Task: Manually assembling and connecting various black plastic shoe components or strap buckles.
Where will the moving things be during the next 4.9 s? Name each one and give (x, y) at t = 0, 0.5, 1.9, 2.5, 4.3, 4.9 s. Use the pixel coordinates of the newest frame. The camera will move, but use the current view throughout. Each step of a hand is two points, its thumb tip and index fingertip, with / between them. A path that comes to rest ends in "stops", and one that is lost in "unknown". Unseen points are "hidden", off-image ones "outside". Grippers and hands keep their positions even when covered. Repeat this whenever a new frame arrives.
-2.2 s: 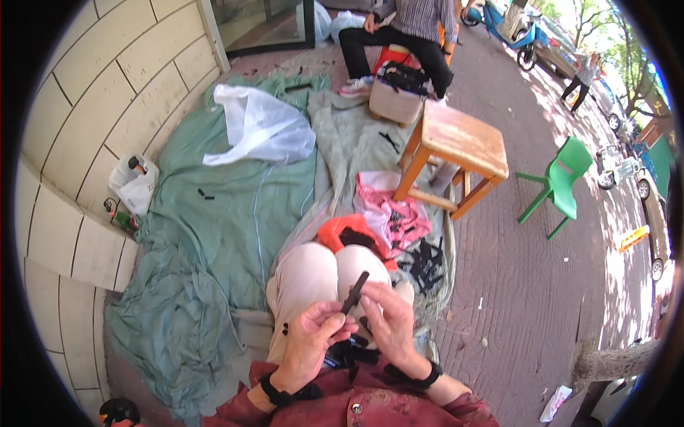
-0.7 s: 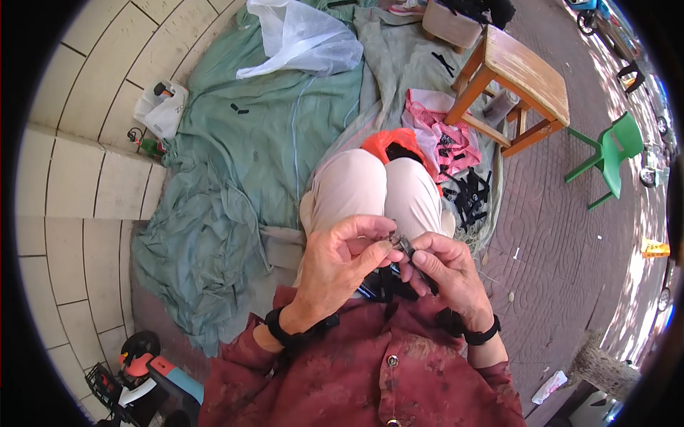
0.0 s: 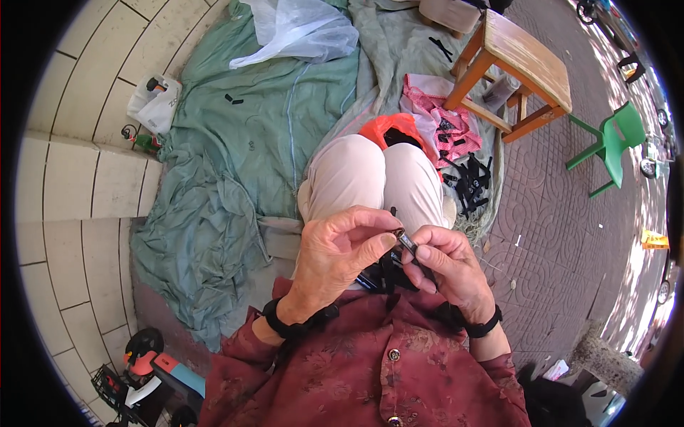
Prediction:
black strap with metal buckle: (413, 249) (415, 257) (385, 315) (389, 341) (405, 302) (405, 299)
left hand: (391, 241)/(394, 226) (393, 261)/(398, 243) (375, 311)/(358, 319) (372, 343)/(348, 344) (398, 278)/(375, 292) (402, 282)/(378, 295)
right hand: (421, 246)/(407, 257) (427, 252)/(418, 269) (380, 323)/(386, 309) (381, 349)/(387, 336) (408, 311)/(411, 299) (406, 306)/(411, 299)

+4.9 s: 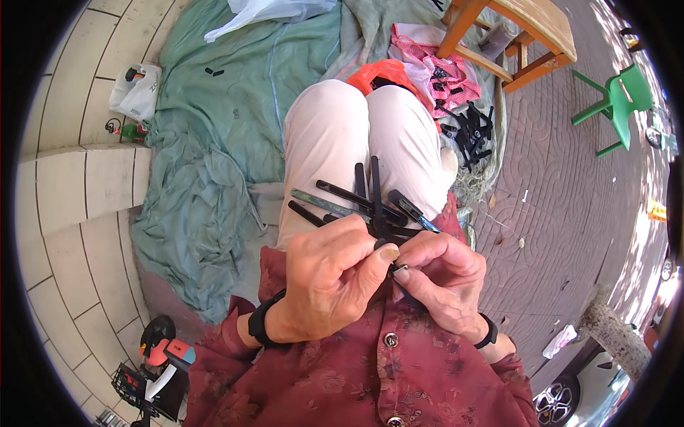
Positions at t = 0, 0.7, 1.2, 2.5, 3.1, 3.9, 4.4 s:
black strap with metal buckle: (395, 266) (395, 271) (389, 265) (393, 292) (383, 283) (393, 292) (377, 260)
left hand: (390, 246)/(361, 263) (390, 278)/(386, 263) (384, 272)/(383, 258) (376, 259)/(359, 280) (374, 243)/(351, 262) (387, 253)/(362, 263) (372, 258)/(367, 258)
right hand: (399, 273)/(403, 265) (397, 276)/(400, 271) (391, 268)/(396, 263) (390, 287)/(392, 278) (390, 287)/(388, 274) (392, 281)/(393, 270) (386, 259)/(385, 245)

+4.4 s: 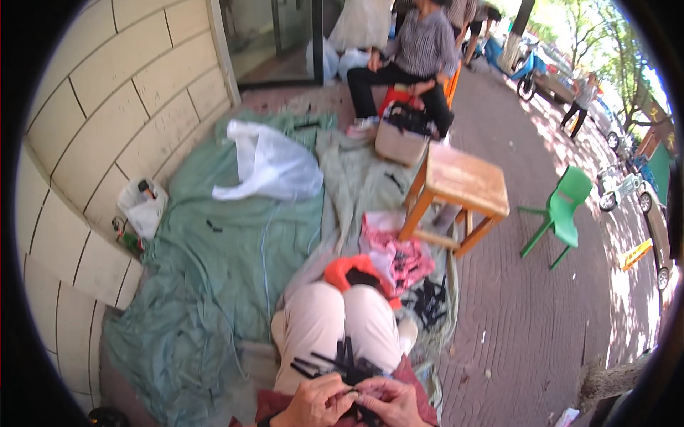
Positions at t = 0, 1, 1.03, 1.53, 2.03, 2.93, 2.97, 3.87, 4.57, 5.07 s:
black strap with metal buckle: (355, 396) hidden hidden hidden (355, 393) (349, 395) (349, 396) (352, 386) (354, 379) (353, 374)
left hand: (351, 394)/(348, 394) (356, 392)/(349, 385) (355, 391)/(348, 385) (347, 381)/(344, 375) (350, 383)/(349, 377) (353, 399)/(361, 384) (353, 401)/(361, 387) (334, 380)/(349, 381) (351, 381)/(351, 389) (356, 380)/(359, 386)
right hand: (361, 396)/(359, 388) (360, 392)/(359, 384) (359, 392)/(359, 385) (362, 392)/(355, 384) (361, 395)/(361, 383) (363, 402)/(366, 390) (363, 403)/(366, 391) (359, 405)/(371, 389) (359, 393)/(374, 386) (363, 389)/(361, 376)

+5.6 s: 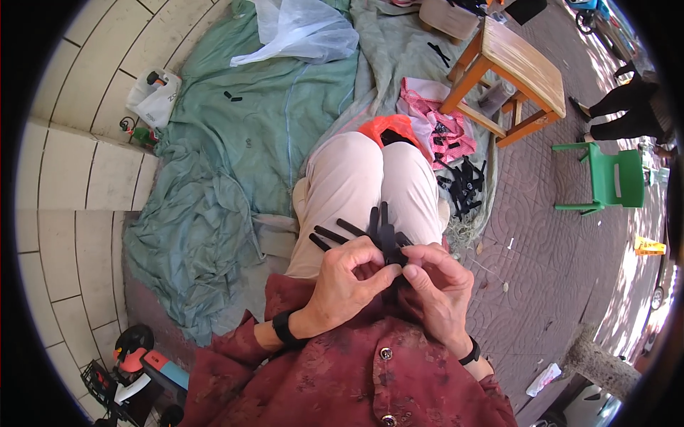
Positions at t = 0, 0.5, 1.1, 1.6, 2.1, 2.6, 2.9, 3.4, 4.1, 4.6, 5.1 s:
black strap with metal buckle: (393, 256) (400, 257) (397, 259) (391, 259) (378, 254) (388, 241) (423, 232) (466, 219) (503, 207) hidden hidden
left hand: (393, 267)/(382, 270) (398, 279)/(389, 275) (390, 274)/(383, 276) (391, 279)/(386, 282) (394, 274)/(381, 280) (393, 266)/(390, 267) (371, 258)/(372, 266) (382, 260)/(386, 266) (320, 226)/(332, 231) (321, 220)/(332, 228) (329, 231)/(342, 235)
right hand: (404, 269)/(407, 252) (409, 275)/(412, 273) (409, 270)/(409, 272) (407, 267)/(408, 268) (388, 257)/(383, 257) (399, 251)/(396, 253) (388, 252)/(389, 255) (399, 247)/(398, 257) (521, 211)/(515, 217) (462, 204)/(461, 198) (412, 260)/(417, 244)

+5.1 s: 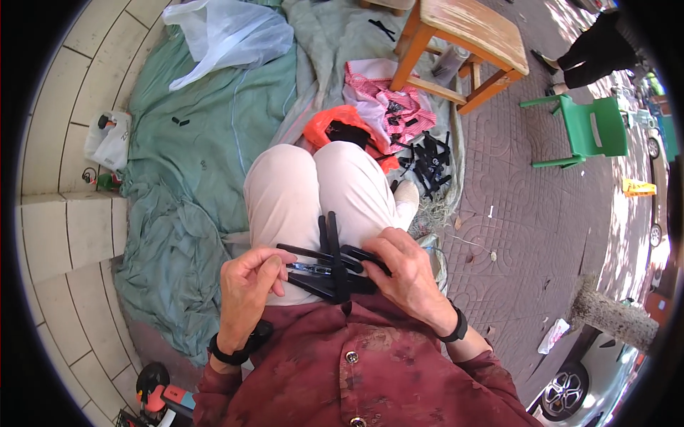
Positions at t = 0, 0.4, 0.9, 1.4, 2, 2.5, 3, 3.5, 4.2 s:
black strap with glossy blue backing: (369, 259) (353, 272) (378, 229) (393, 189) (423, 188) (392, 161) (403, 137) hidden hidden
left hand: (275, 258)/(290, 259) (335, 273)/(335, 268) (342, 244)/(344, 259) (256, 208)/(268, 226) (252, 198)/(262, 220) (260, 199)/(270, 221) (262, 205)/(271, 225) (267, 202)/(279, 218) (272, 187)/(281, 204)
right hand: (372, 266)/(373, 250) (365, 280)/(365, 263) (400, 240)/(399, 233) (388, 192)/(396, 188) (422, 178)/(424, 179) (386, 160)/(385, 156) (394, 131)/(393, 128) (395, 129)/(396, 118) (389, 128)/(390, 125)

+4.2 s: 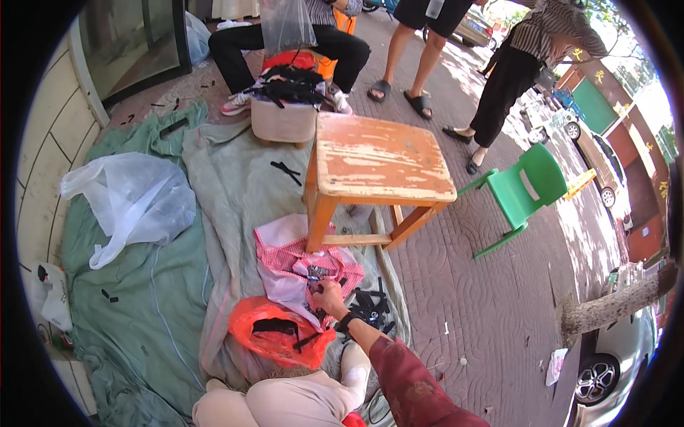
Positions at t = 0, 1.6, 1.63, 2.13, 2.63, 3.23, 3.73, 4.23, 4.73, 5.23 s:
black strap with glossy blue backing: hidden hidden hidden hidden (449, 384) (419, 383) (439, 376) (415, 400) (407, 409) (401, 390)
handful of small metal buckles: (318, 282) hidden hidden hidden outside outside outside outside outside hidden
right hand: (315, 291)/(316, 286) outside outside outside (462, 365)/(463, 361) (420, 371)/(415, 372) (444, 363)/(445, 362) (417, 385)/(415, 387) (405, 390)/(402, 394) (400, 378)/(394, 379)

